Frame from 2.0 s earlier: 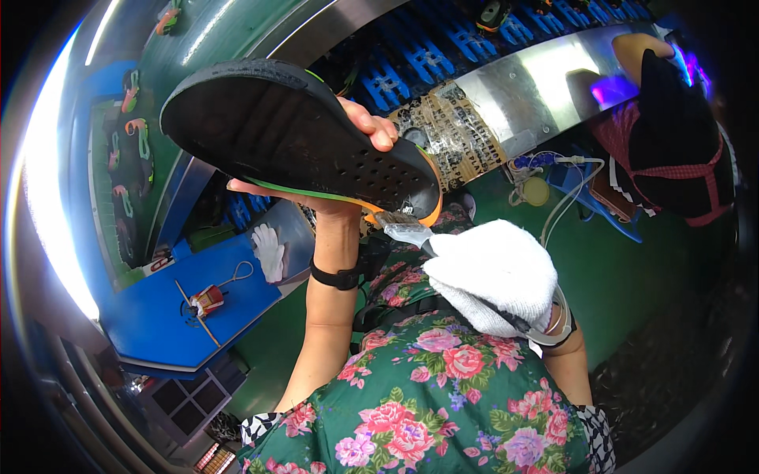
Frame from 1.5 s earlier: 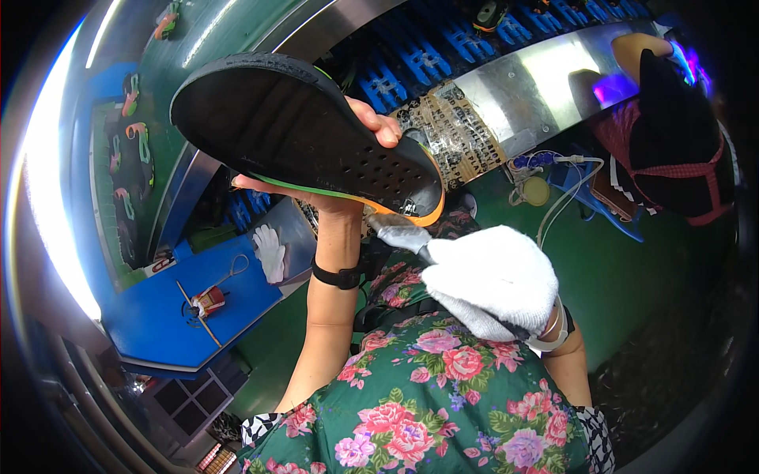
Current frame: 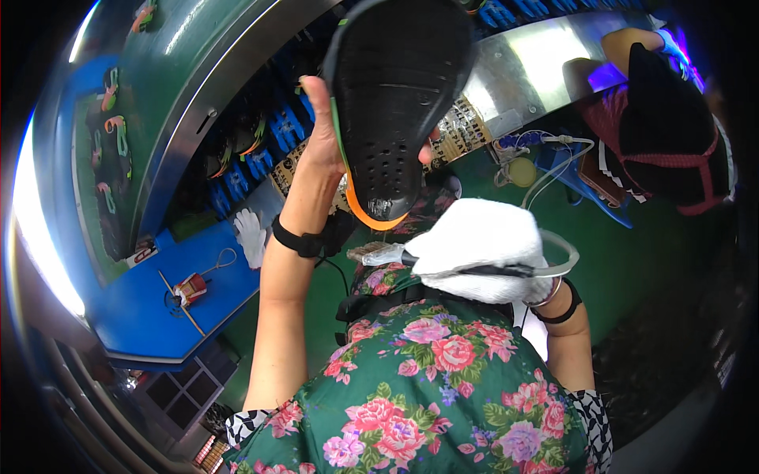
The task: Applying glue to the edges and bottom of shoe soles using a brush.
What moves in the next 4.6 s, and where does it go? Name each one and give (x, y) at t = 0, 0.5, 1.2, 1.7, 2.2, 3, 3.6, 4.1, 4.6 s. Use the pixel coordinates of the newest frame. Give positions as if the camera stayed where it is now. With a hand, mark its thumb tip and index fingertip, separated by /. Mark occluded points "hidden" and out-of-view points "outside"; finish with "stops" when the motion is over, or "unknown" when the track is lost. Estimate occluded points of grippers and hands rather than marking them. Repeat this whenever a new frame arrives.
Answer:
black shoe sole with orange and green rim: (391, 107) (440, 130) (405, 123) (412, 138) (419, 124) (379, 106) (361, 87) (372, 81) (393, 75)
glue brush with feed tube: (409, 256) (406, 215) (435, 135) (448, 151) (431, 122) (442, 153) (431, 182) (438, 189) (425, 215)
left hand: (276, 83)/(426, 68) (398, 70)/(449, 94) (391, 121)/(427, 113) (339, 144)/(417, 128) (388, 143)/(449, 138) (339, 115)/(426, 83) (323, 101)/(410, 57) (318, 89)/(440, 61) (318, 81)/(435, 66)
right hand: (433, 266)/(420, 254) (427, 250)/(408, 241) (456, 163)/(452, 144) (467, 184)/(469, 160) (450, 190)/(432, 155) (456, 207)/(453, 177) (445, 228)/(437, 217) (454, 225)/(457, 207) (442, 256)/(424, 243)

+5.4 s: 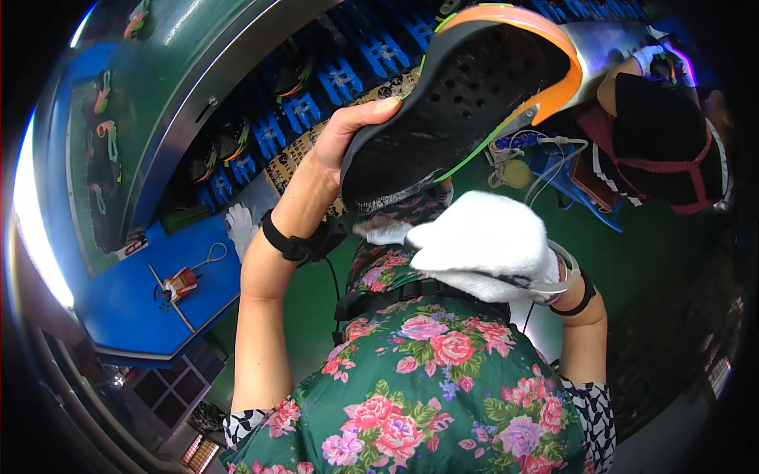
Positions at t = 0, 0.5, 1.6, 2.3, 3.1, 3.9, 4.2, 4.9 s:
black shoe sole with orange and green rim: (457, 113) (420, 113) (375, 130) (451, 186) hidden hidden hidden hidden
black shoe sole with orange and green rim: hidden hidden hidden hidden (106, 196) outside (250, 31) (396, 136)
glue brush with feed tube: (409, 236) (474, 91) (536, 187) (432, 32) (480, 93) (494, 153) (485, 145) (430, 151)
left hand: (372, 94)/(419, 100) (393, 91)/(447, 98) (334, 126)/(425, 130) (438, 173)/(470, 172) (127, 173)/(155, 128) outside (269, 88)/(226, 72) (311, 129)/(392, 97)
right hand: (433, 257)/(418, 245) (493, 122)/(494, 102) (564, 203)/(551, 177) (480, 43)/(456, 20) (507, 97)/(493, 81) (512, 162)/(512, 147) (509, 154)/(499, 135) (460, 199)/(468, 180)

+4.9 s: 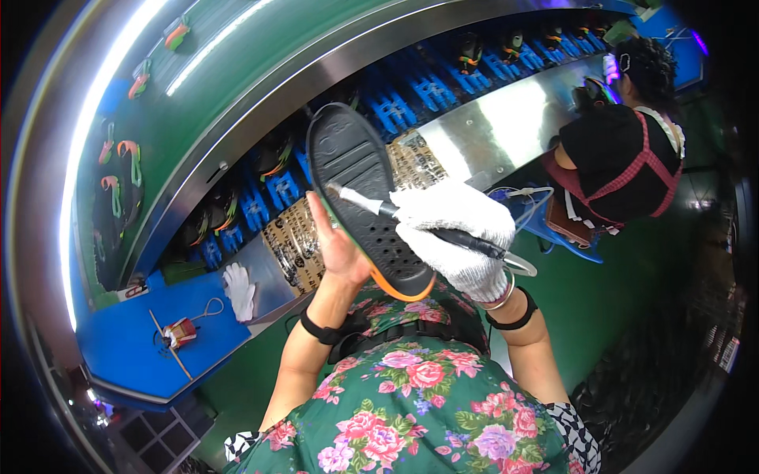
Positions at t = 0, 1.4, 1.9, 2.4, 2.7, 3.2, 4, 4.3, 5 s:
black shoe sole with orange and green rim: (365, 201) (355, 190) (357, 176) (337, 168) (327, 161) (325, 157) (325, 155) (340, 156) (341, 159)
glue brush with feed tube: (387, 210) (375, 221) (375, 222) (382, 219) (385, 222) (385, 225) (399, 217) (408, 213) (401, 224)
left hand: (300, 198)/(362, 170) (325, 209)/(377, 189) (296, 203)/(400, 203) (312, 186)/(380, 188) (291, 181)/(367, 170) (280, 180)/(359, 159) (273, 179)/(355, 150) (277, 175)/(364, 143) (279, 187)/(375, 149)
right hand: (412, 241)/(414, 227) (408, 259)/(381, 238) (395, 258)/(379, 242) (400, 255)/(390, 233) (403, 252)/(399, 238) (406, 248)/(405, 236) (418, 236)/(420, 222) (426, 231)/(425, 210) (422, 250)/(420, 230)

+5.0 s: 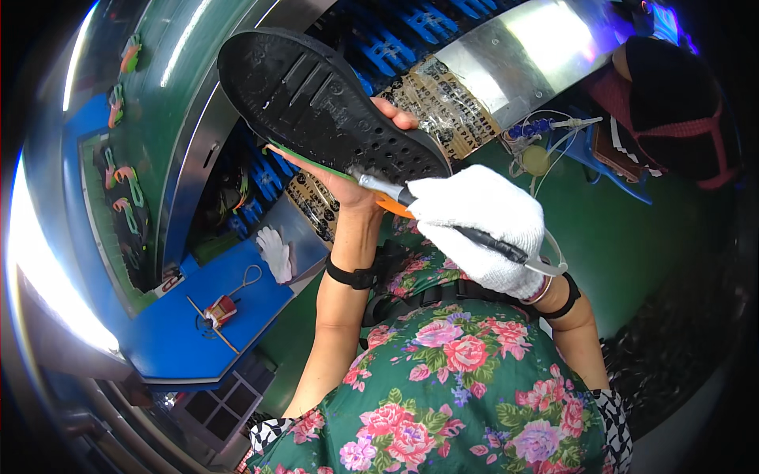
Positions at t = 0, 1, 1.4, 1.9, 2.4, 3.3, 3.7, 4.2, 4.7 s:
black shoe sole with orange and green rim: (323, 121) (306, 122) (303, 117) (305, 110) (319, 103) (323, 115) (325, 118) (331, 121) (325, 134)
glue brush with feed tube: (406, 196) (421, 201) (424, 200) (434, 201) (429, 215) (439, 223) (439, 227) (450, 218) (450, 223)
left hand: (266, 165)/(363, 100) (256, 167)/(356, 105) (258, 158)/(360, 106) (258, 148)/(373, 104) (268, 137)/(377, 95) (276, 144)/(389, 113) (275, 160)/(390, 112) (294, 150)/(390, 118) (279, 156)/(377, 124)
right hand: (437, 223)/(430, 203) (450, 225)/(443, 214) (453, 222)/(446, 208) (456, 230)/(450, 212) (457, 249)/(452, 237) (463, 268)/(442, 252) (464, 288)/(439, 266) (468, 252)/(459, 242) (471, 255)/(469, 246)

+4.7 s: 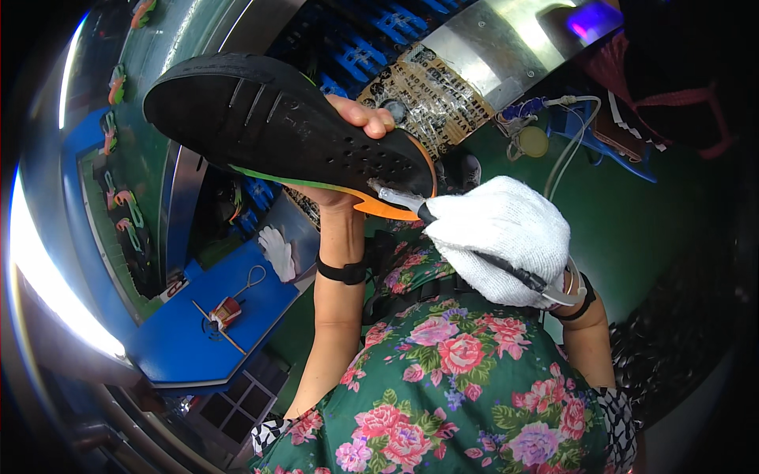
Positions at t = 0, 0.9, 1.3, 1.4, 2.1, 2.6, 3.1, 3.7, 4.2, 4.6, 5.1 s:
black shoe sole with orange and green rim: (291, 133) (285, 164) (284, 157) (286, 155) (293, 138) (295, 136) (301, 129) (366, 103) (441, 119) (431, 123) (414, 130)
glue brush with feed tube: (423, 211) (403, 229) (411, 232) (413, 234) (407, 228) (404, 235) (422, 232) (424, 213) (427, 240) (431, 238) (425, 140)
left hand: (250, 158)/(340, 116) (302, 176)/(259, 113) (273, 176)/(323, 145) (274, 182)/(326, 143) (284, 175)/(356, 125) (285, 183)/(353, 122) (292, 154)/(370, 120) (275, 114)/(395, 86) (358, 80)/(441, 90) (371, 77)/(444, 95) (416, 142)/(439, 138)
right hand: (450, 243)/(443, 235) (440, 278)/(407, 257) (453, 286)/(423, 266) (452, 288)/(426, 268) (446, 281)/(420, 265) (448, 284)/(421, 270) (458, 254)/(446, 235) (460, 254)/(435, 243) (458, 263)/(438, 251) (465, 252)/(452, 242) (458, 165)/(441, 148)

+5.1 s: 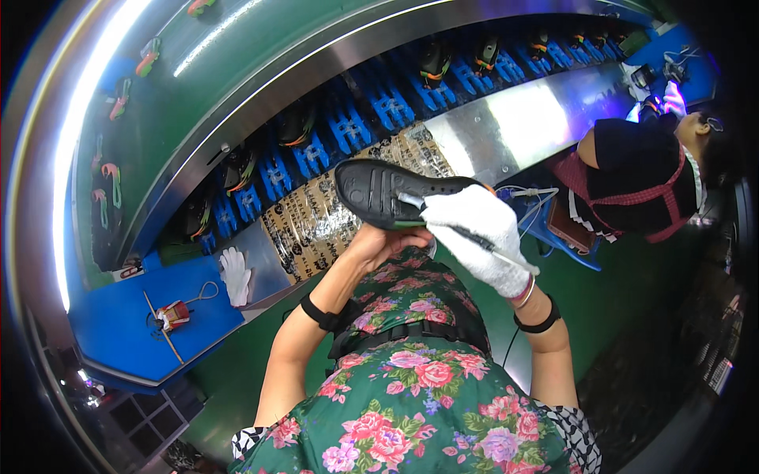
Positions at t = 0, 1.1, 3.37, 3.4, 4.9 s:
black shoe sole with orange and green rim: (403, 197) (389, 178) (390, 145) (389, 146) (397, 172)
glue brush with feed tube: (425, 205) (402, 180) (393, 235) (391, 242) (427, 168)
left hand: (403, 207)/(421, 208) (354, 189)/(411, 178) (335, 144)/(414, 135) (336, 142)/(415, 135) (360, 160)/(416, 164)
right hand: (443, 229)/(435, 214) (425, 225)/(414, 198) (415, 274)/(401, 259) (410, 279)/(393, 265) (447, 189)/(442, 175)

